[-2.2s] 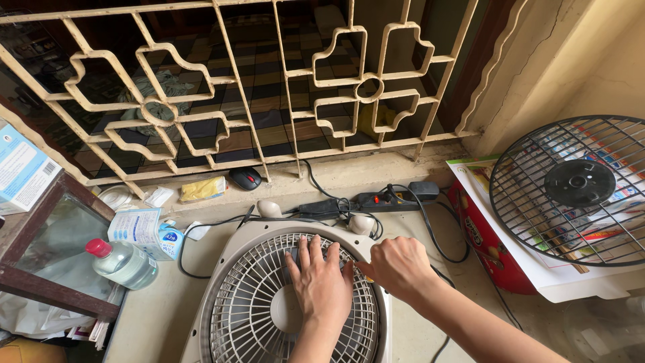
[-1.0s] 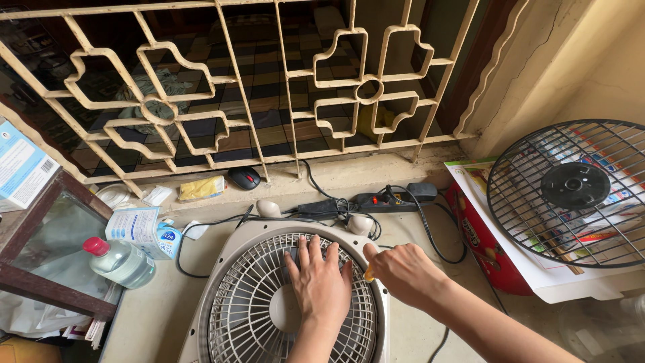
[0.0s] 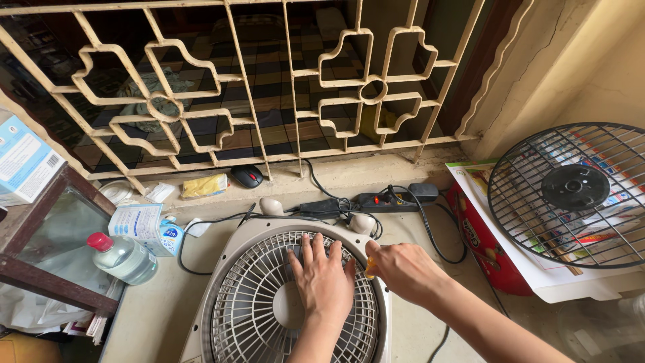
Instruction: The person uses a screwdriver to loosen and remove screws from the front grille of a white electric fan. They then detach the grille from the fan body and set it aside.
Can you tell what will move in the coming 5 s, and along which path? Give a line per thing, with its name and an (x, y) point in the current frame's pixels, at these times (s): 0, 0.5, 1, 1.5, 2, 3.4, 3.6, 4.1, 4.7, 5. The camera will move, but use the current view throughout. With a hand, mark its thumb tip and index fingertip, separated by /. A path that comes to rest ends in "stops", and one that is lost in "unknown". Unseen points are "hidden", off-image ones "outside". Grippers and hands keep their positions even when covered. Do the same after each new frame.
orange-handled screwdriver: (370, 267) (378, 261) (399, 247) (421, 266) hidden hidden hidden hidden hidden hidden
left hand: (352, 261)/(335, 241) (350, 262)/(336, 241) (349, 262)/(334, 246) (352, 262)/(332, 247) (351, 270)/(330, 252) (268, 267)/(265, 256) (261, 255)/(264, 245) (270, 264)/(263, 249) (289, 280)/(278, 258) (278, 276)/(265, 255)
right hand: (368, 270)/(380, 259) (380, 263)/(380, 249) (402, 248)/(402, 235) (409, 255)/(406, 238) (403, 271)/(397, 269) (336, 279)/(346, 275) (345, 268)/(352, 270) (361, 271)/(356, 263) (378, 310)/(383, 304) (389, 319)/(406, 302)

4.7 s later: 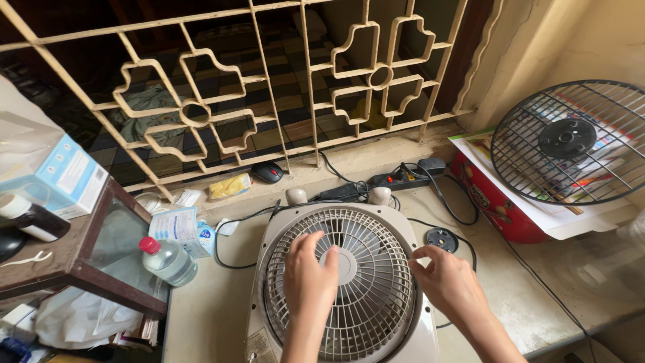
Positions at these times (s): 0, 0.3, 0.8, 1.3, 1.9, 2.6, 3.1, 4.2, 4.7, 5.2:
left hand: (332, 249)/(317, 233) (322, 247)/(305, 232) (276, 260)/(257, 251) (263, 269)/(249, 260) (261, 284)/(249, 267) (267, 280)/(259, 274) (264, 276)/(254, 269) (261, 286)/(260, 274) (257, 302)/(254, 294) (242, 322)/(253, 329)
right hand: (413, 263)/(416, 259) (423, 272)/(434, 256) (419, 280)/(431, 260) (417, 281)/(420, 254) (419, 278)/(425, 254) (416, 274)/(423, 244) (414, 266)/(420, 257) (424, 264)/(425, 257) (420, 256)/(419, 244) (391, 233)/(384, 221)

